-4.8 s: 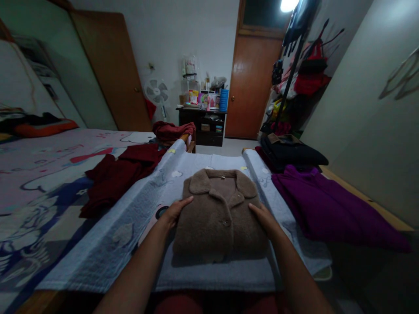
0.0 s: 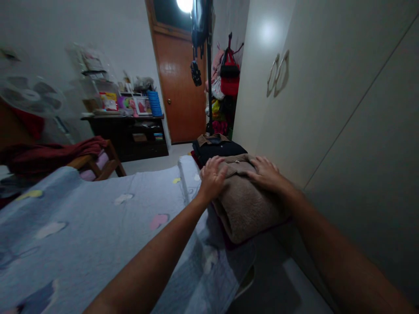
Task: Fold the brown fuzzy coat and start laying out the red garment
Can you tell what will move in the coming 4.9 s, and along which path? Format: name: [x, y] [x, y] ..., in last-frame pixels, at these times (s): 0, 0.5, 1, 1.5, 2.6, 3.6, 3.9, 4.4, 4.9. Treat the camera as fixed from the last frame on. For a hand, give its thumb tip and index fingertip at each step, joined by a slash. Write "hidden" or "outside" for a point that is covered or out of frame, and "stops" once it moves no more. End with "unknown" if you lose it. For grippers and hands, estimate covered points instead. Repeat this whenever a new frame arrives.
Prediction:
brown fuzzy coat: [250, 196] [250, 196] [243, 190] stops
left hand: [223, 167]/[223, 161] [238, 187]/[239, 184] [198, 209]/[198, 193] [112, 268]/[117, 247] [98, 275]/[105, 257] outside [75, 251]/[78, 222] outside outside
right hand: [248, 172]/[250, 162] [244, 180]/[244, 177] unknown

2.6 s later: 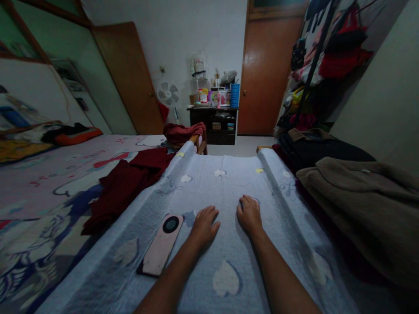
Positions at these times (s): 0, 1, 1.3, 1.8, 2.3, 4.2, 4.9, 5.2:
dark red collared garment: [124, 183] [124, 183] [151, 182] [151, 188] [152, 187] [189, 190] [207, 204] [208, 207]
left hand: [217, 221]/[218, 211] [180, 176]/[175, 161] [210, 198]/[212, 180] [170, 192]/[173, 176] [163, 180]/[166, 177] [202, 226]/[213, 218] [250, 247]/[243, 210] [210, 259]/[218, 221]

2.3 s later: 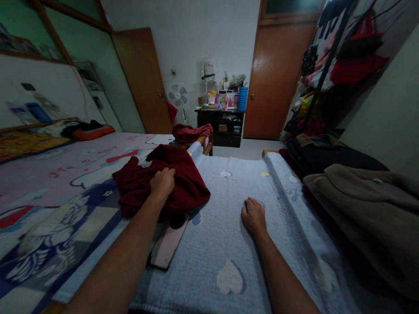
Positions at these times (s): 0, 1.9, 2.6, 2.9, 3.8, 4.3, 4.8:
dark red collared garment: [162, 183] [197, 188] [215, 203] [214, 207] [210, 197] [214, 187] [225, 195]
left hand: [172, 178]/[175, 175] [208, 224]/[218, 218] [255, 248]/[249, 212] [215, 258]/[223, 221] [228, 215]/[232, 208] [236, 185]/[238, 187] [248, 195]/[253, 188]

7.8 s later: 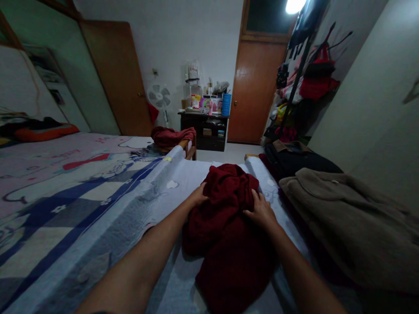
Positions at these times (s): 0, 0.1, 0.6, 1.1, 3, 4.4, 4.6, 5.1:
dark red collared garment: [229, 229] [230, 229] [212, 227] [220, 227] [210, 232] [209, 220] [210, 222] [210, 224]
left hand: [210, 199]/[211, 186] [208, 198]/[210, 192] [153, 187]/[153, 183] [185, 199]/[188, 187] [209, 206]/[209, 208] [215, 185]/[212, 191] [213, 188]/[211, 188] [212, 188]/[205, 180]
right hand: [245, 210]/[253, 190] [249, 212]/[250, 189] [253, 198]/[239, 183] [252, 193]/[247, 187] [221, 183]/[225, 179] unknown

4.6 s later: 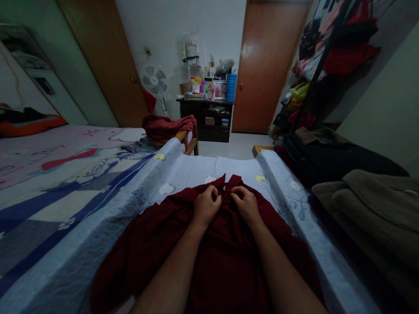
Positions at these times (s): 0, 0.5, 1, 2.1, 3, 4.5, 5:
left hand: [219, 196]/[217, 196] [218, 195]/[208, 183] [207, 195]/[205, 183] [210, 182]/[211, 189] [206, 182]/[204, 183] [208, 191]/[199, 183] [207, 199]/[204, 189]
right hand: [232, 193]/[231, 193] [228, 198]/[230, 184] [228, 199]/[228, 183] [230, 198]/[224, 187] [230, 201]/[224, 193] [223, 206]/[226, 210] [224, 201]/[226, 209]

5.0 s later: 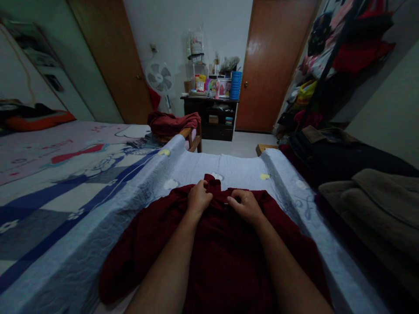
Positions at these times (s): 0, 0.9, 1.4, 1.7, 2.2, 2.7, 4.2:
dark red collared garment: [219, 248] [220, 246] [221, 246] [220, 246] [220, 247] [220, 244] [220, 238]
left hand: [211, 196]/[209, 186] [221, 190]/[226, 192] [214, 186]/[217, 187] [221, 184]/[220, 178] [226, 199]/[226, 185] [214, 182]/[208, 169] [208, 182]/[195, 162]
right hand: [228, 198]/[231, 205] [236, 188]/[235, 186] [228, 196]/[227, 194] [232, 191]/[231, 193] [236, 187]/[234, 189] [229, 195]/[240, 181] [247, 189]/[252, 174]

